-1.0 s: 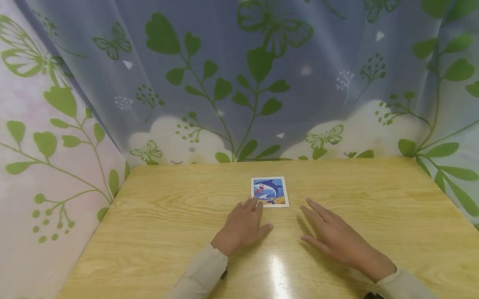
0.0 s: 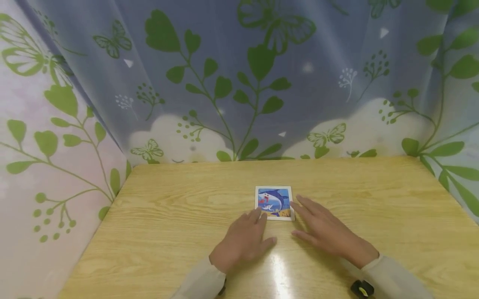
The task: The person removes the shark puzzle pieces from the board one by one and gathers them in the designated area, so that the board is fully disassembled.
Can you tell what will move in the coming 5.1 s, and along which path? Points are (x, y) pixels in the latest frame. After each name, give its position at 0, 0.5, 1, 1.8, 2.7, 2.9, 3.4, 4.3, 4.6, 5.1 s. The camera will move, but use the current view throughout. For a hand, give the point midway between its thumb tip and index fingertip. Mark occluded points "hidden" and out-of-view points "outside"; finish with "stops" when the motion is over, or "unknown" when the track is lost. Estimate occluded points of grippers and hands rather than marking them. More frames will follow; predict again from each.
light blue and white shark snout puzzle piece: (263, 194) (263, 194) (263, 194) (263, 194) (263, 194) (263, 194) (263, 194) (272, 200) stops
right hand: (290, 213) (282, 216) (274, 215) stops

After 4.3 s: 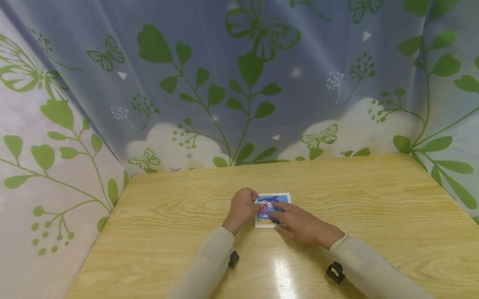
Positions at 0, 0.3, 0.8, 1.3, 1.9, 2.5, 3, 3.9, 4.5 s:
light blue and white shark snout puzzle piece: (262, 200) (262, 200) (262, 200) (263, 200) (262, 200) (243, 200) (225, 202) (218, 206) (219, 206)
left hand: (259, 199) (259, 199) (260, 198) (260, 197) (257, 195) (240, 195) (222, 198) (216, 202) (221, 200)

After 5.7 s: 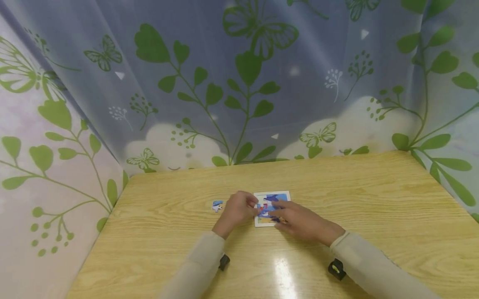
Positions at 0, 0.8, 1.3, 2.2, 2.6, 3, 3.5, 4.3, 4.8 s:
red and blue shark mouth puzzle piece: (263, 209) (263, 209) (264, 208) (263, 207) (257, 206) (245, 210) (234, 212) (217, 215) (214, 218)
left hand: (258, 205) (259, 205) (259, 205) (258, 200) (253, 199) (241, 202) (230, 204) (215, 207) (212, 210)

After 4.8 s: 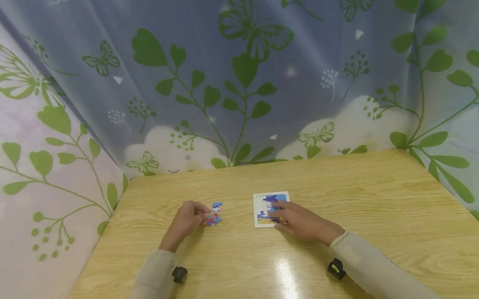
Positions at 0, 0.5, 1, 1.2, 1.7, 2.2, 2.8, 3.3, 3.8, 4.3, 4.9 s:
left hand: (211, 212) (213, 211) (214, 211) (214, 211) (214, 209) (231, 208) (252, 211) (259, 213) stops

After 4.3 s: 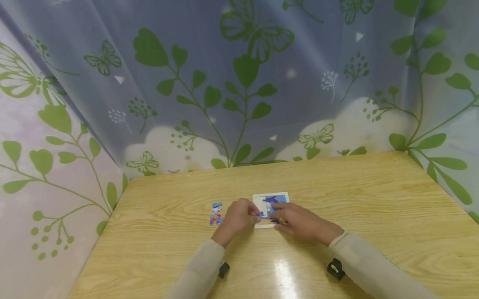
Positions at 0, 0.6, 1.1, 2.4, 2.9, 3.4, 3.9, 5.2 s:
blue, white and sandy corner puzzle piece: (263, 218) (263, 218) (263, 217) (236, 219) (222, 221) (215, 225) stops
left hand: (259, 215) (259, 213) (258, 212) (233, 213) (221, 214) (213, 218) (211, 222) (213, 222)

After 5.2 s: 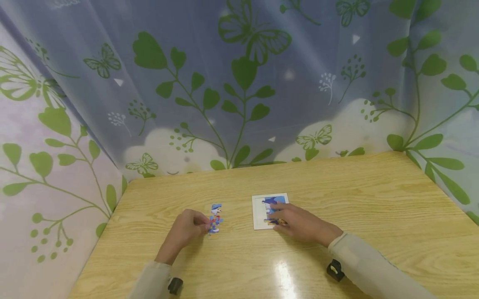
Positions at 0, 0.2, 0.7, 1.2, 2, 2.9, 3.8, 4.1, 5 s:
dark blue shark head puzzle piece: (269, 200) (269, 200) (269, 200) (269, 200) (271, 201) (272, 201) (262, 200) (253, 201) (230, 206)
left hand: (212, 224) (216, 220) (238, 209) (256, 203) (266, 201) (265, 199) (255, 197) (246, 199) (224, 203)
right hand: (270, 219) (271, 220) (276, 217) stops

